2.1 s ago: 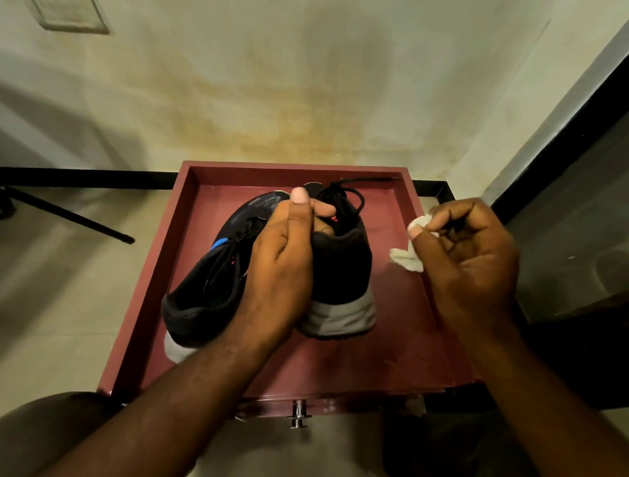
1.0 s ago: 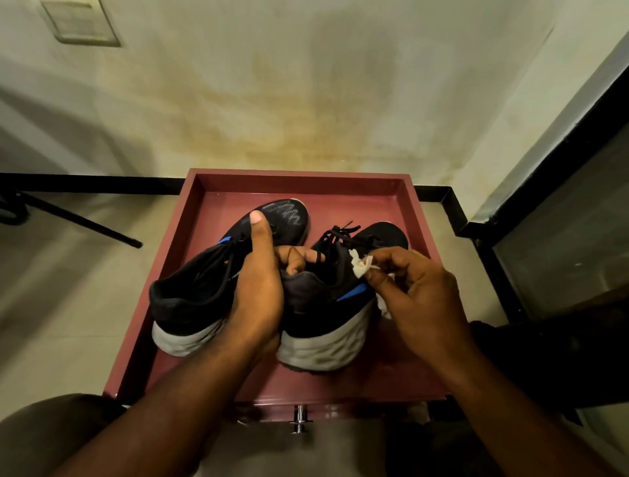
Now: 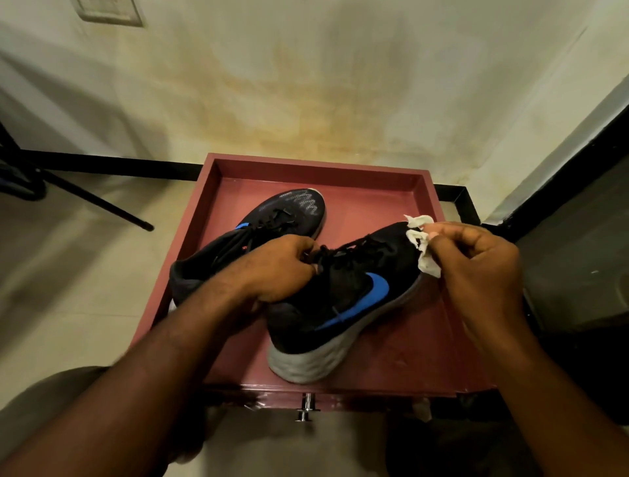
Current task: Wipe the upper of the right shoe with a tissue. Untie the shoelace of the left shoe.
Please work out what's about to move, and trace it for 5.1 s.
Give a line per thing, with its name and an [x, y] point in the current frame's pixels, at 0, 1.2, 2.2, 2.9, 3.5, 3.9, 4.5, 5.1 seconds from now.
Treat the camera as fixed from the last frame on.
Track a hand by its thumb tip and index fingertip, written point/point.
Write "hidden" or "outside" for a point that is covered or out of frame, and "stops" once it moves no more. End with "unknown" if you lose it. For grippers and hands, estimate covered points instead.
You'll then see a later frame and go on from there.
black sneaker with blue swoosh: [344, 295] [334, 293] [341, 295] [342, 298] [344, 310] [376, 272] [386, 246] [386, 246]
black sneaker with blue swoosh: [246, 248] [246, 248] [246, 248] [246, 248] [246, 248] [246, 248] [257, 274] [266, 281]
crumpled white tissue: [423, 244] [338, 290] [395, 241] [372, 291] [406, 280] [402, 252] [381, 289] [374, 283]
left hand: [319, 266]/[318, 269] [330, 248]/[308, 255] [328, 247]/[310, 264] [334, 248]/[316, 265] [345, 291]/[318, 251] [365, 259]/[347, 258] [289, 249]/[258, 230] [293, 243]/[278, 238]
right hand: [436, 233]/[431, 226] [344, 305]/[336, 294] [399, 247]/[399, 221] [372, 282]/[362, 274] [408, 266]/[400, 258] [416, 235]/[408, 227] [385, 265]/[374, 266] [382, 261]/[369, 264]

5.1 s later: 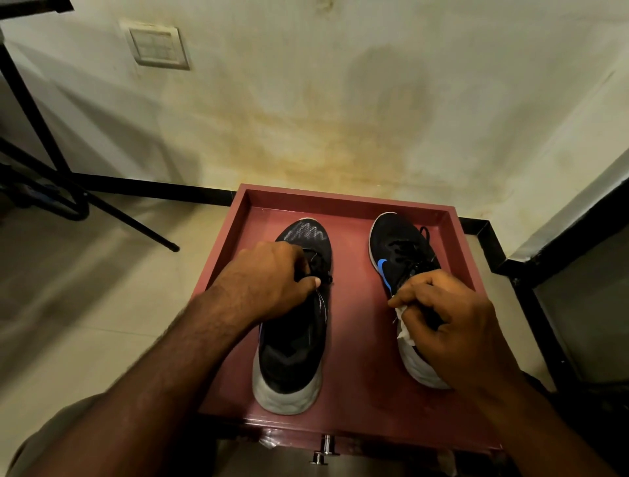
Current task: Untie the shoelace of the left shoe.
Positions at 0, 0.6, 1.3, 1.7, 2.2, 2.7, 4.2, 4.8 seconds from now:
black sneaker with blue swoosh: [295, 315] [308, 339] stops
crumpled white tissue: [403, 323] [402, 322] [396, 327] [385, 333] [387, 332] [388, 332] [357, 405] [355, 406]
left hand: [321, 277]/[306, 271] [341, 303]/[323, 302] [336, 317]/[331, 292] [322, 319]/[331, 307] [315, 279]/[312, 282] [154, 127]/[173, 136] [314, 285]/[325, 267] [305, 325]/[304, 312]
right hand: [412, 301]/[398, 303] [410, 300]/[397, 301] [402, 305]/[392, 307] [389, 314]/[376, 312] [389, 312]/[380, 311] [391, 312]/[380, 310] [346, 373]/[313, 362] [346, 367]/[314, 350]

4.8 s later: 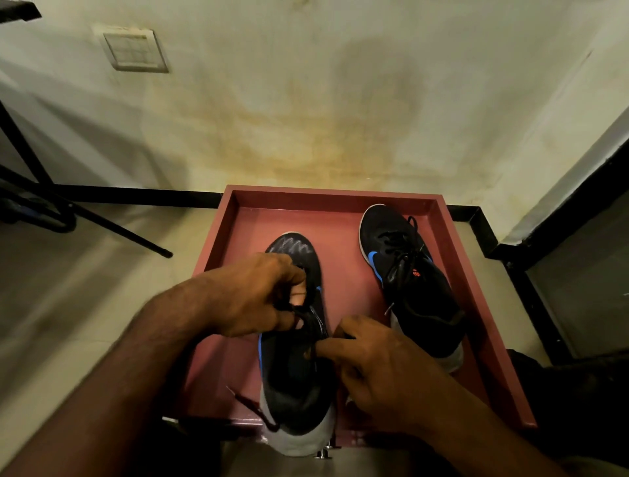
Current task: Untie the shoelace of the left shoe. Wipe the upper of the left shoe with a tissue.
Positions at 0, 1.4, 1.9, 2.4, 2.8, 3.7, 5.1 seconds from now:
black sneaker with blue swoosh: [296, 339] [311, 320] [300, 330] [291, 348] [278, 357] [277, 358] [283, 352]
crumpled white tissue: [350, 399] hidden [320, 400] [381, 324] [365, 319] [355, 342] [359, 300]
left hand: [297, 322]/[294, 310] [441, 450]/[432, 445] [350, 308]/[300, 280] [349, 356]/[305, 270] [351, 378]/[317, 297] [346, 369]/[317, 287] [350, 366]/[317, 285]
right hand: [339, 361]/[307, 346] [344, 355]/[323, 343] [327, 387]/[289, 368] [379, 306]/[373, 298] [367, 305]/[360, 301] [359, 334]/[345, 329] [354, 315]/[353, 308]

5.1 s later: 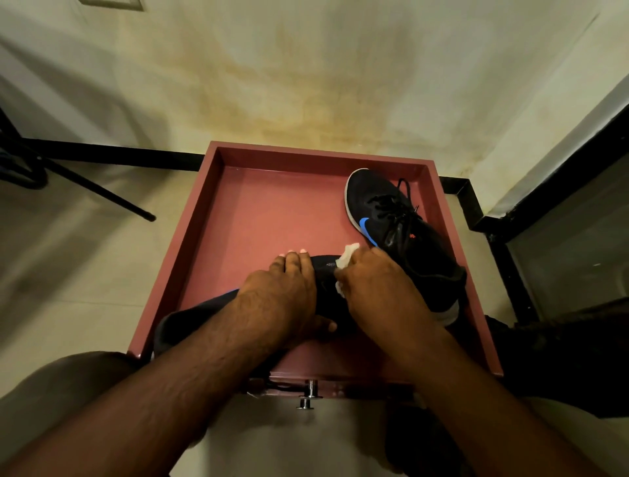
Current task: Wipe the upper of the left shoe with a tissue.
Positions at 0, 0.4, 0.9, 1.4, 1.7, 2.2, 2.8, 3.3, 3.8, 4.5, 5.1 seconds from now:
crumpled white tissue: [345, 262] [340, 250] [340, 259] [340, 275] [337, 281] [337, 298] [334, 277] [332, 281] [328, 253] [347, 279] [342, 280]
left hand: [333, 324]/[304, 247] [331, 324]/[301, 248] [332, 324]/[304, 249] [331, 324]/[303, 248] [331, 325]/[304, 248] [332, 324]/[302, 248] [335, 323]/[303, 248] [329, 313]/[304, 250] [324, 298]/[297, 248] [336, 322]/[310, 245] [336, 323]/[310, 246]
right hand: [339, 276]/[338, 270] [349, 275]/[340, 270] [343, 262]/[338, 251] [341, 280]/[336, 263] [344, 286]/[330, 281] [344, 300]/[340, 295] [342, 278]/[347, 273] [331, 288]/[324, 279] [329, 298]/[313, 271] [343, 279]/[345, 284] [351, 269]/[343, 260]

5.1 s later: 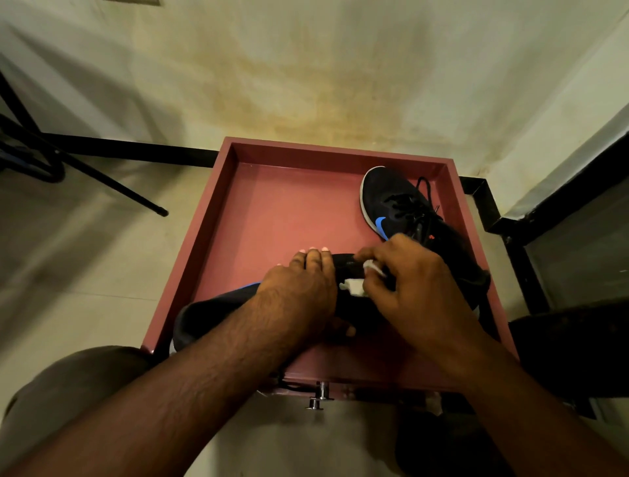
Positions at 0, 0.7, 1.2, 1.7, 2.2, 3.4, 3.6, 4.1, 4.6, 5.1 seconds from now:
crumpled white tissue: [360, 281] [392, 247] [363, 281] [364, 265] [361, 284] [389, 263] [368, 273] [385, 257] [367, 296] [363, 284]
left hand: [352, 325]/[326, 246] [344, 327]/[323, 243] [340, 324]/[314, 244] [358, 315]/[330, 242] stops
right hand: [369, 271]/[361, 261] [402, 235]/[395, 227] [363, 269]/[359, 262] [369, 260]/[363, 252] [358, 275]/[362, 274] [397, 247]/[393, 244] [371, 270]/[373, 273] [390, 242]/[385, 233] [370, 287]/[371, 282] [370, 279]/[369, 280]

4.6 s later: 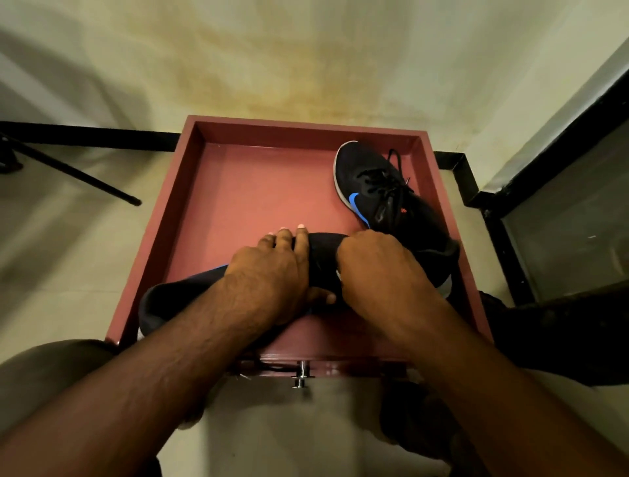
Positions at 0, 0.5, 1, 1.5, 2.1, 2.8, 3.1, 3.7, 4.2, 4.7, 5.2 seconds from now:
black sneaker with blue swoosh: [258, 284] [260, 285] [263, 286] [264, 287] [266, 288] [265, 288] [265, 290] [257, 267] [261, 269] [263, 282] [261, 284]
crumpled white tissue: [339, 274] [336, 262] [346, 258] [353, 252] [338, 258] [339, 296] [331, 279] [341, 246] [347, 224] [277, 245] [279, 246]
left hand: [334, 291]/[304, 219] [332, 293]/[303, 221] [333, 292]/[301, 221] [319, 316]/[286, 222] [313, 313]/[277, 223] [313, 312]/[278, 223] [314, 314]/[278, 223] [292, 254]/[272, 213] [301, 261]/[289, 199] [285, 267]/[283, 208] [289, 272]/[284, 208]
right hand: [341, 265]/[343, 260] [342, 257]/[342, 258] [355, 248]/[355, 249] [361, 238]/[359, 245] [341, 248]/[338, 249] [325, 273]/[327, 278] [335, 271]/[333, 276] [341, 235]/[339, 236] [354, 222]/[350, 209] [289, 263]/[274, 248] [295, 262]/[279, 244]

